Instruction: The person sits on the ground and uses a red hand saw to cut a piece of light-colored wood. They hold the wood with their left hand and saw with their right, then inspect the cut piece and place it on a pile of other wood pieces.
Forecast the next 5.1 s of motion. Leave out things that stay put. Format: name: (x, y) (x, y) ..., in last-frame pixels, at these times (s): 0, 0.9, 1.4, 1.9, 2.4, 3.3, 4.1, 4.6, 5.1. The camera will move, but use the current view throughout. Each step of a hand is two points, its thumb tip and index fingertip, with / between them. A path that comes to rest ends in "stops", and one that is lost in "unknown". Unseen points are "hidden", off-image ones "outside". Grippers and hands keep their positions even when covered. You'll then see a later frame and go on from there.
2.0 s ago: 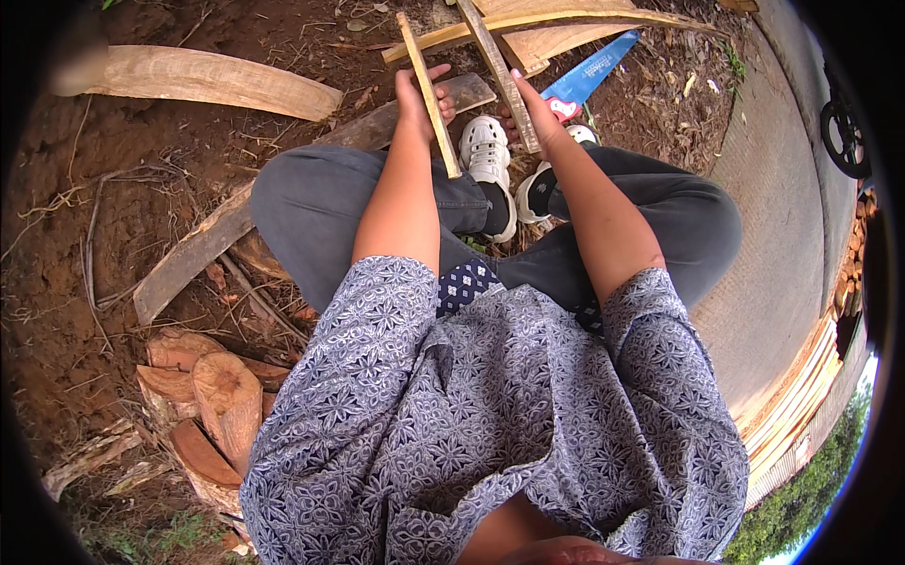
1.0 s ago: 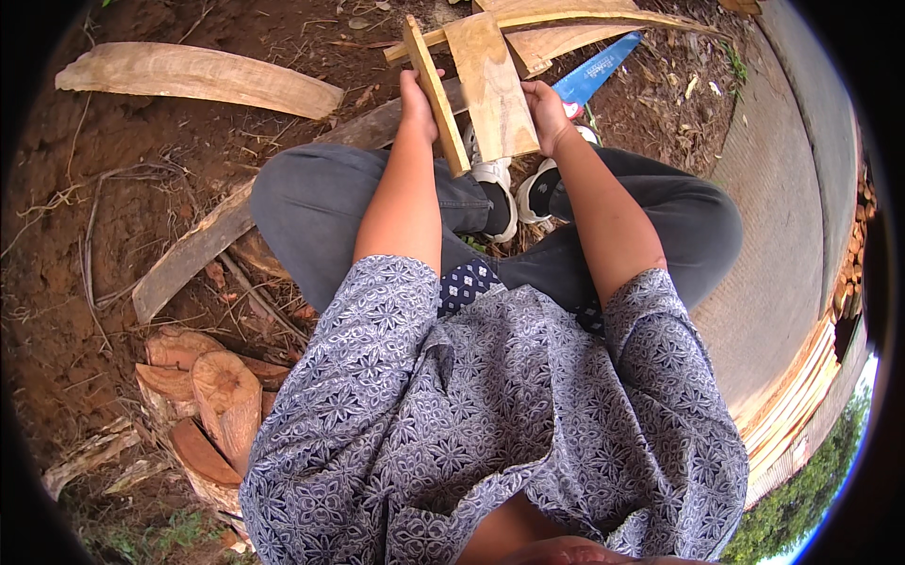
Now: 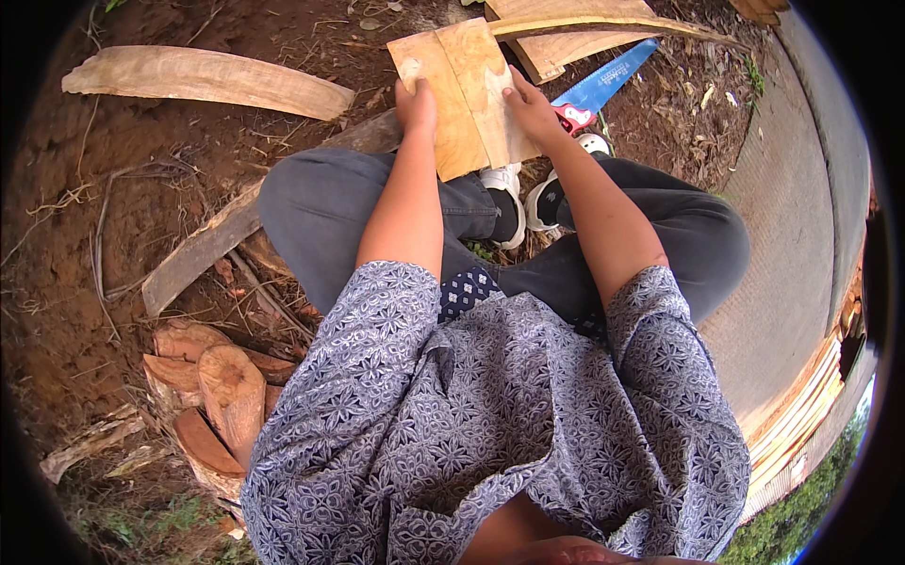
left hand: (422, 77)/(409, 75) (433, 77)/(412, 77) (427, 79)/(412, 76) (427, 80)/(419, 82) (427, 79)/(425, 81) (425, 80)/(421, 83) (424, 81)/(422, 83) (422, 82)/(412, 88) (423, 77)/(381, 74)

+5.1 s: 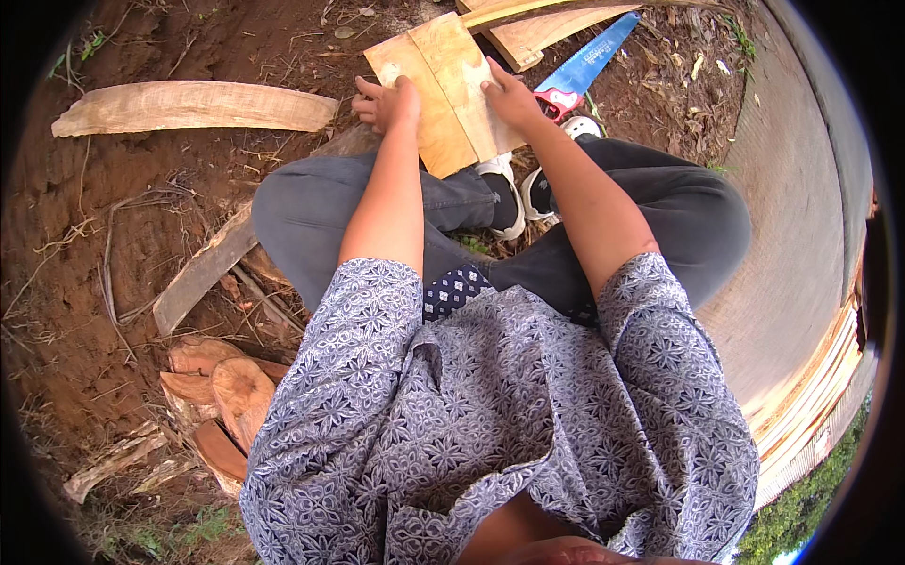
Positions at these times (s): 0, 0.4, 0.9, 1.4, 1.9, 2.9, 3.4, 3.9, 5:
left hand: (402, 78)/(361, 79) (441, 38)/(414, 18) (442, 40)/(417, 26) (444, 40)/(420, 23) (421, 27)/(396, 10) (357, 44)/(394, 53) (364, 47)/(378, 58) (419, 41)/(367, 56) (414, 44)/(371, 60)
right hand: (482, 83)/(488, 57) (480, 86)/(487, 59) (481, 88)/(488, 62) (485, 90)/(488, 79) (487, 87)/(494, 82) (489, 90)/(491, 83) (484, 91)/(488, 83) (483, 92)/(483, 90) (537, 123)/(535, 114)

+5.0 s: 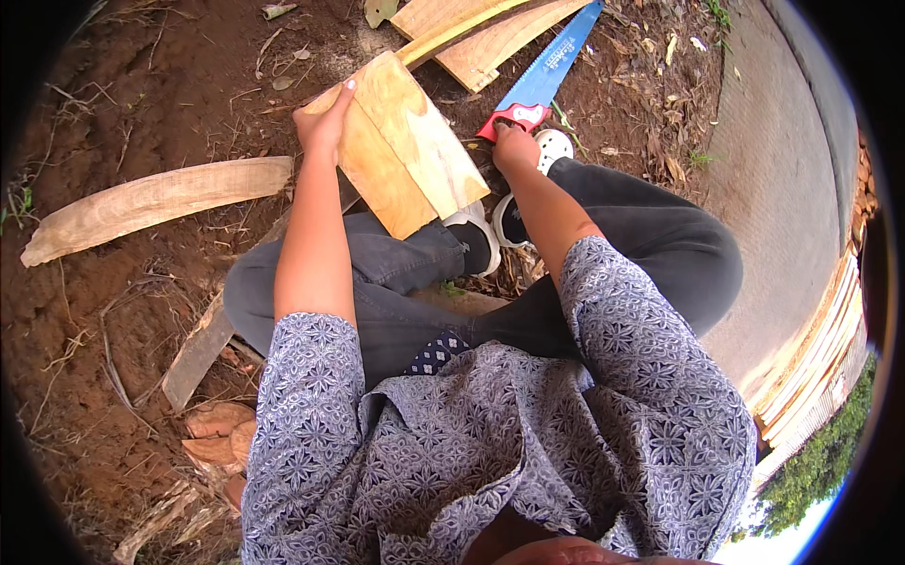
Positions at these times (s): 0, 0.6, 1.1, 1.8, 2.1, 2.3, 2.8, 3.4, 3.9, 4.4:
short yellowish wooden board: (376, 162) (377, 154) (390, 148) (381, 155) (376, 157) (378, 157) (376, 157) (378, 155) (374, 149) (368, 148)
short wooden board with pale patch: (420, 133) (419, 123) (432, 119) (422, 122) (421, 123) (419, 124) (415, 125) (420, 122) (411, 116) (409, 116)
hand saw with red handle: (540, 82) (567, 84) (668, 77) (481, 66) (449, 85) (439, 105) (433, 111) (506, 183) (459, 142) (466, 135)
left hand: (354, 86)/(316, 106) (353, 79)/(311, 98) (365, 76)/(319, 99) (353, 79)/(310, 100) (353, 79)/(311, 103) (355, 80)/(313, 97) (352, 79)/(311, 101) (351, 77)/(310, 97) (350, 79)/(304, 97) (350, 85)/(323, 71)
right hand: (503, 139)/(499, 129) (552, 118)/(554, 107) (685, 105)/(706, 115) (491, 110)/(496, 66) (470, 140)/(481, 96) (462, 150)/(471, 108) (454, 162)/(462, 117) (542, 262)/(550, 207) (480, 196)/(489, 149) (484, 192)/(493, 148)

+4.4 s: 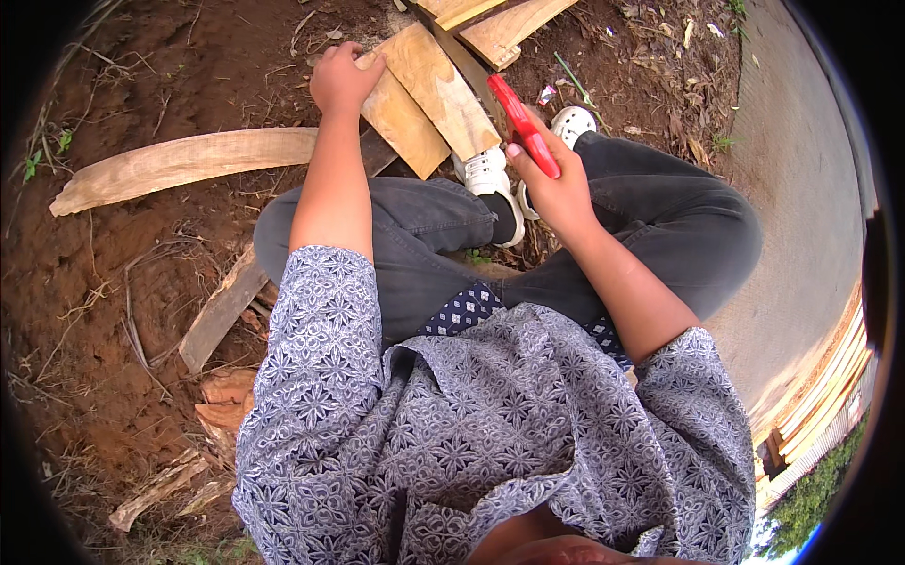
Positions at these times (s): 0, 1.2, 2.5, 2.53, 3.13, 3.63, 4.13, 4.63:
short yellowish wooden board: (400, 119) (178, 392) (254, 434) (255, 431) (253, 437) (250, 430) (253, 433) (260, 426)
short wooden board with pale patch: (440, 90) hidden (237, 438) (235, 440) (243, 444) (241, 429) (246, 433) (254, 428)
hand saw with red handle: (491, 88) (511, 72) (519, 74) (520, 74) (510, 80) (517, 79) (520, 75) (520, 88)
left hand: (384, 60)/(358, 47) (110, 444)/(115, 429) (213, 480)/(235, 479) (214, 481)/(236, 478) (244, 467)/(236, 459) (266, 444)/(232, 441) (257, 426)/(239, 435) (262, 422)/(248, 433)
right hand: (509, 148)/(518, 110) (550, 110)/(549, 107) (556, 102)/(557, 103) (555, 102)/(557, 103) (555, 104)/(554, 105) (558, 104)/(558, 104) (559, 99)/(558, 100) (554, 108)/(554, 110)

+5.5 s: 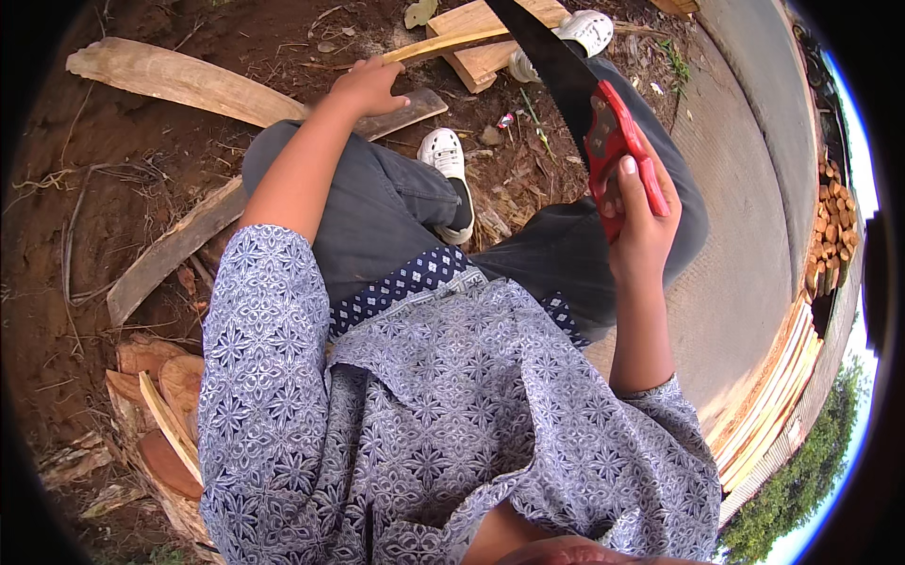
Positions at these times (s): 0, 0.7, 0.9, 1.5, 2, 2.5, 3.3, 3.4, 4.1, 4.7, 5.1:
hand saw with red handle: (583, 102) (490, 79) (482, 74) (482, 82) (503, 96) (471, 67) (494, 100) (493, 94) (466, 59) (481, 78) (473, 76)
long narrow wooden strip: (495, 31) (486, 50) (482, 49) (485, 46) (471, 48) (472, 49) (469, 52) (467, 50) (447, 61) (429, 68) (437, 65)
left hand: (403, 102)/(399, 68) (419, 84)/(405, 72) stops
right hand: (626, 159)/(628, 127) (513, 124)/(528, 100) (500, 117)/(515, 92) (507, 132)/(521, 103) (532, 145)/(546, 119) (485, 96)/(501, 75) (513, 144)/(528, 116) (508, 134)/(522, 109) (474, 82)/(490, 63) (490, 106)/(504, 82) (481, 112)/(495, 87)

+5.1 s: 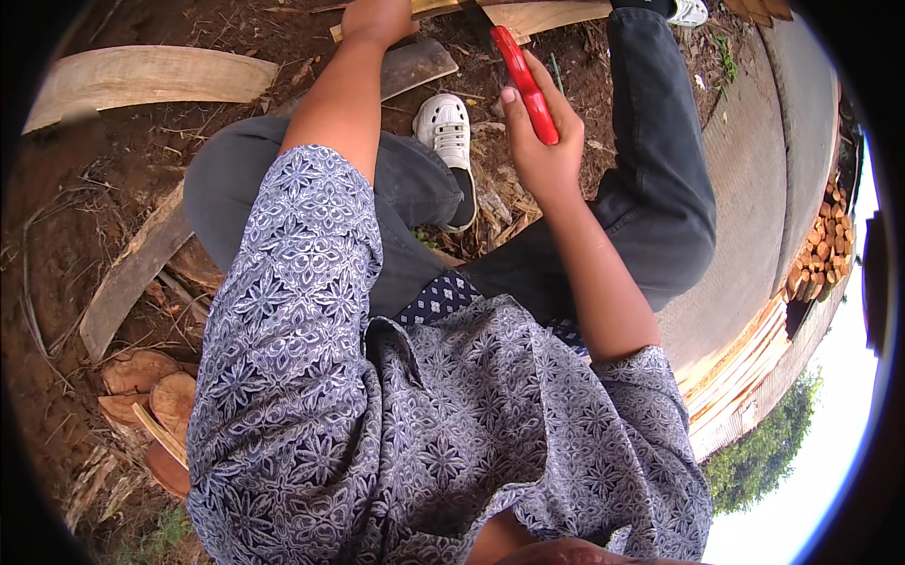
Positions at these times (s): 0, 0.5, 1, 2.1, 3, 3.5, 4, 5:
hand saw with red handle: (501, 42) (490, 17) (535, 87) (487, 15) (488, 35) (493, 12) (532, 100) (529, 67)
long narrow wooden strip: (441, 4) (447, 3) (441, 4) (449, 2) outside (448, 2) (443, 2) hidden
right hand: (507, 95)/(526, 60) (484, 53)/(507, 22) (553, 146)/(575, 104) (477, 34)/(496, 6) (493, 90)/(513, 57) (479, 31)/(497, 6) (548, 167)/(570, 124) (540, 106)/(555, 70)

